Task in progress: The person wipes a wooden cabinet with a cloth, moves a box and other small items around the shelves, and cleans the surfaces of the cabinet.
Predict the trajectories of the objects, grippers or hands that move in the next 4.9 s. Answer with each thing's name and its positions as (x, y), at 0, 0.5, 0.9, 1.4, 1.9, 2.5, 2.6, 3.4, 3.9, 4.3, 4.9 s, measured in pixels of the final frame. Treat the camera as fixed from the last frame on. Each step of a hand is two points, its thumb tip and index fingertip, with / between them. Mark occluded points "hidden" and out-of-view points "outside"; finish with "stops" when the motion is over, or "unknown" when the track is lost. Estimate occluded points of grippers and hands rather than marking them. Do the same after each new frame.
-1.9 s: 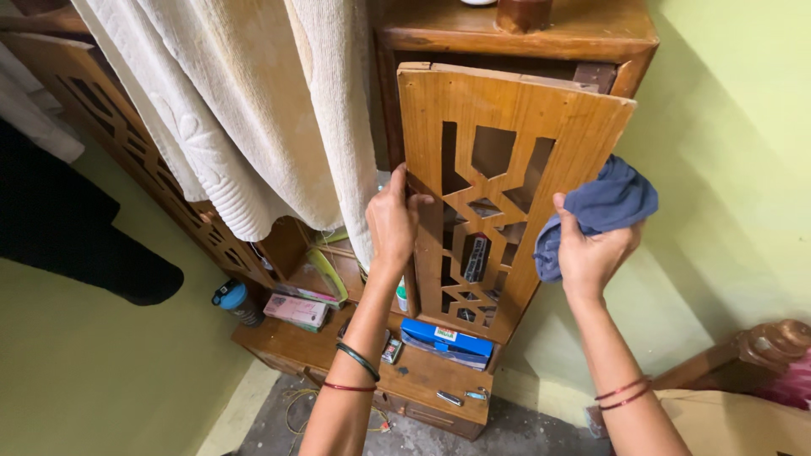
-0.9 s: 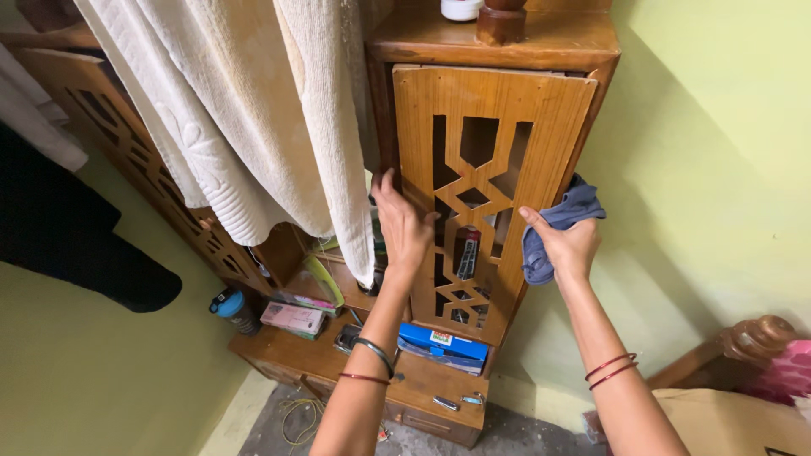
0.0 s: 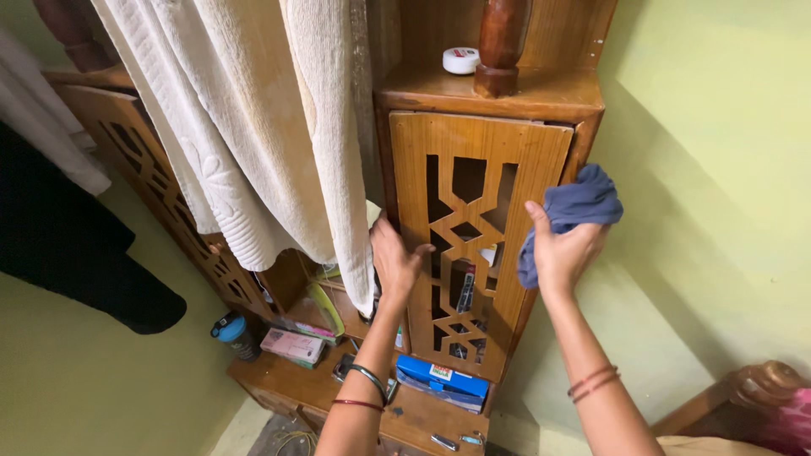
wooden lattice cabinet door: (469, 232) (469, 237) (475, 241) (476, 241) (474, 247) (472, 249) (471, 249) (485, 232) (480, 231) (476, 244) (477, 245)
blue cloth: (573, 212) (584, 178) (611, 150) (613, 142) (609, 131) (620, 143) (638, 153) (639, 146) (621, 185) (541, 165) (468, 285)
left hand: (433, 244)/(379, 214) (433, 248)/(384, 223) (438, 253)/(387, 229) (441, 254)/(392, 225) (435, 256)/(386, 234) (434, 260)/(383, 234) (429, 260)/(382, 225) (478, 148)/(484, 111) (475, 174)/(465, 139) (448, 227)/(394, 195) (435, 314)/(398, 293)
right hand: (529, 204)/(573, 203) (545, 160)/(580, 170) (556, 143)/(610, 135) (551, 145)/(615, 113) (543, 146)/(588, 127) (570, 153)/(593, 152) (596, 160)/(613, 149) (576, 143)/(604, 158) (568, 175)/(602, 184) (494, 180)/(526, 140) (476, 304)/(466, 293)

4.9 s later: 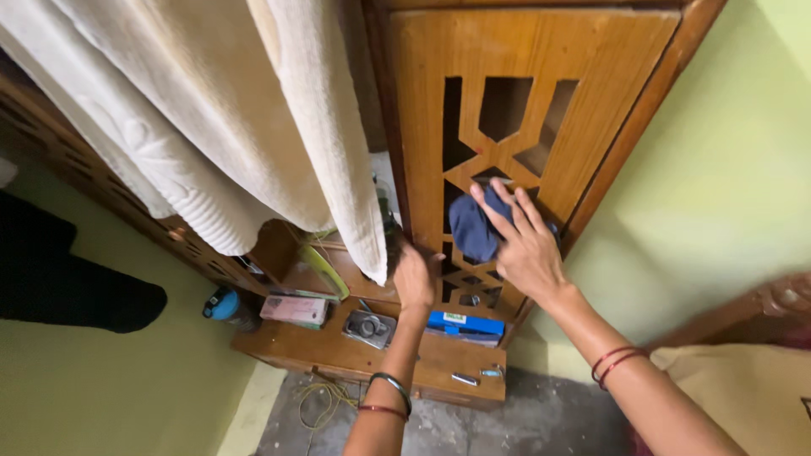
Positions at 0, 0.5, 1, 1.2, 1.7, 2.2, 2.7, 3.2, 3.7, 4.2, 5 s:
wooden lattice cabinet door: (497, 171) (493, 164) (488, 222) (478, 261) (468, 277) (480, 280) (472, 326) stops
blue cloth: (488, 223) (553, 327) (563, 293) (559, 282) (542, 286) (549, 303) (541, 329) (563, 364) hidden hidden hidden
blue Voltas Beko iron box: (465, 327) (465, 327) (465, 327) (465, 327) (465, 327) (465, 327) (465, 327) (465, 327) (465, 327) (453, 409) (456, 441)
silver nail clipper: (464, 379) (464, 379) (464, 379) (464, 379) (464, 379) (464, 379) (464, 379) (480, 388) (434, 338) (422, 324) hidden
light blue nail clipper: (492, 372) (492, 372) (492, 372) (492, 372) (492, 372) (492, 372) (492, 372) (492, 372) (500, 362) (509, 350) hidden
left hand: (443, 255)/(398, 234) (437, 277)/(418, 263) (433, 266)/(409, 253) (427, 266)/(406, 257) (418, 296)/(403, 293) (424, 288)/(414, 286) (441, 318)/(423, 307) (482, 410)/(484, 401) (429, 350)/(440, 351) (417, 346)/(426, 341) (420, 374)/(443, 376)
right hand: (499, 246)/(486, 233) (523, 323)/(550, 312) (518, 296)/(550, 298) (514, 293)/(547, 295) (507, 295)/(541, 291) (518, 298)/(547, 295) (520, 316)/(545, 315) (535, 364)/(560, 356) (491, 375)/(497, 371) (506, 354)/(513, 354) (500, 370)/(490, 357)

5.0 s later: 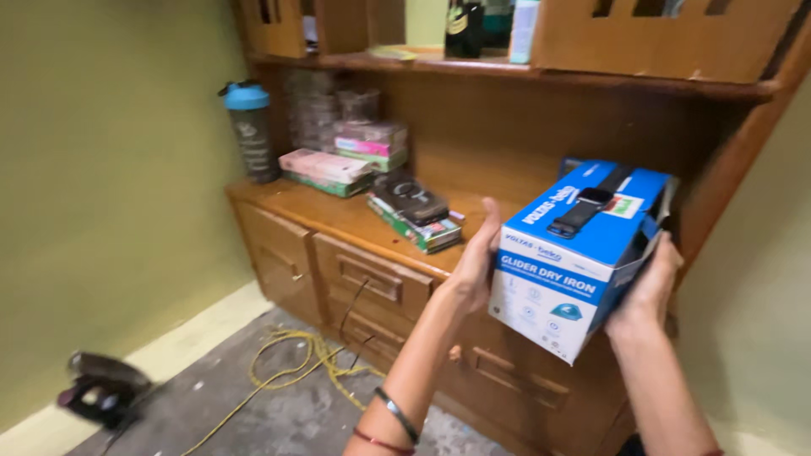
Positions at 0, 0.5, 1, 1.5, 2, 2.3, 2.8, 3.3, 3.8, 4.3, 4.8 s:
blue Voltas Beko iron box: (580, 253) (456, 287) (309, 410) outside outside stops
green box with phone cases on top: (414, 212) (414, 212) (414, 212) (414, 212) (414, 212) (414, 212) (399, 232) (286, 352) outside outside outside
left hand: (495, 202)/(534, 234) (386, 320)/(398, 269) outside/(268, 412) outside/(320, 450) (314, 370)/(342, 379) (374, 268)/(359, 258) (354, 261)/(370, 267) (290, 343)/(298, 338) outside (270, 417)/(220, 423) (480, 407)/(481, 375)
right hand: (668, 238)/(640, 227) (520, 290)/(501, 260) (364, 420)/(333, 361) (370, 448)/(354, 413) (377, 393)/(356, 378) (392, 245)/(428, 194) (405, 269)/(459, 223) (355, 390)/(357, 326) (266, 446)/(265, 404) (353, 366)/(341, 353) (494, 438)/(491, 423)

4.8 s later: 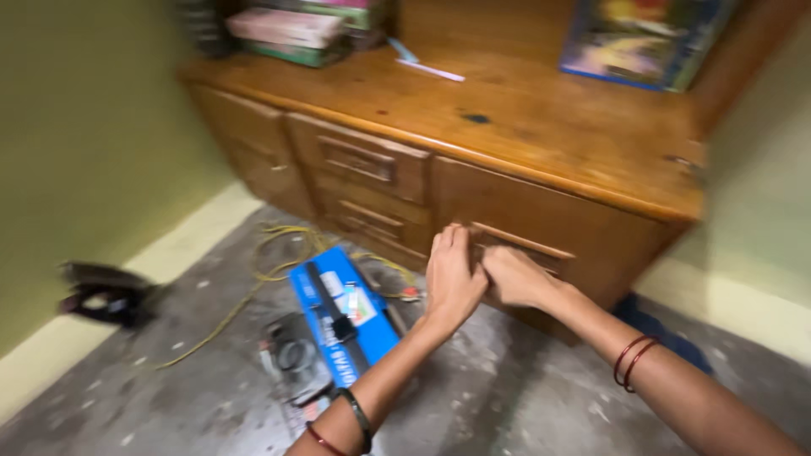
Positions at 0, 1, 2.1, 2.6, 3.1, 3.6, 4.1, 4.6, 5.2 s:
blue cloth: (659, 332) (779, 281) (541, 132) (615, 140) (619, 130) (628, 135) (613, 78) (506, 96) (600, 103)
blue-framed landscape picture: (631, 44) (631, 44) (631, 44) (631, 44) (620, 29) (571, 18) (426, 19) (412, 20) (455, 22)
pale pink pen: (431, 70) (431, 70) (431, 70) (431, 70) (431, 70) (431, 70) (405, 72) (375, 75) (368, 73)
left hand: (475, 261)/(475, 232) (561, 184)/(566, 175) (504, 135)/(476, 85) (507, 127)/(486, 111) (561, 39)/(540, 22) (527, 23)/(511, 29) (421, 51)/(420, 67) (419, 58)/(415, 71) (423, 56)/(424, 64)
right hand: (488, 288)/(485, 275) (769, 184)/(762, 178) (473, 106)/(478, 71) (582, 114)/(601, 81) (599, 102)/(621, 69) (592, 107)/(615, 72) (583, 54)/(650, 32) (456, 71)/(478, 38) (556, 69)/(607, 52)

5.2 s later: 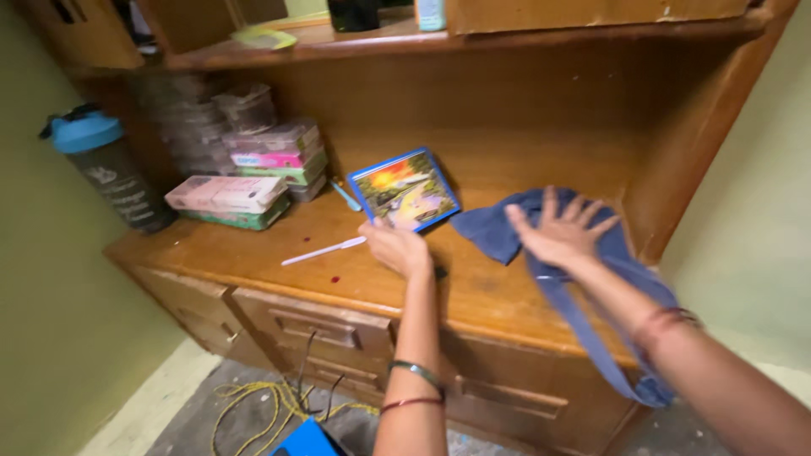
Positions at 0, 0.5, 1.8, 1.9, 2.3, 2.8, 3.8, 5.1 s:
blue cloth: (564, 247) (479, 247) (590, 274) (595, 282) (590, 281) (576, 278) (549, 280) (434, 239)
blue-framed landscape picture: (404, 193) (374, 193) (543, 141) (560, 156) (575, 174) stops
left hand: (378, 219)/(380, 224) (349, 237)/(352, 239) (494, 166)/(498, 162) (508, 163)/(513, 160) (521, 180)/(510, 178) (524, 182)/(514, 178) (465, 208)/(459, 200) (350, 300)/(321, 263)
right hand: (511, 212)/(554, 186) (426, 231)/(431, 199) (566, 231)/(593, 220) (566, 240)/(582, 237) (566, 231)/(594, 207) (551, 232)/(596, 192) (492, 239)/(499, 206) (337, 293)/(332, 272)

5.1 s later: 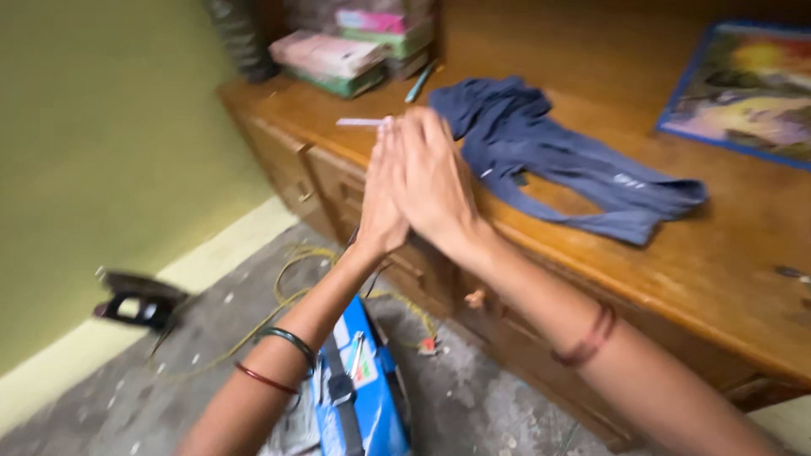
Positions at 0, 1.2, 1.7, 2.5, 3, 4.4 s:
black smartwatch: (340, 389) (337, 393) (299, 388) (320, 359) (322, 364) (319, 348)
left hand: (414, 171)/(395, 125) (347, 371)/(349, 371) (314, 364)/(316, 362) (378, 327)/(340, 329) (380, 331)/(347, 345) (377, 328)/(345, 344)
right hand: (401, 150)/(401, 126) (371, 328)/(376, 321) (391, 340)/(401, 339) (398, 352)/(415, 359) (401, 377)/(398, 344) (395, 368)/(386, 354)

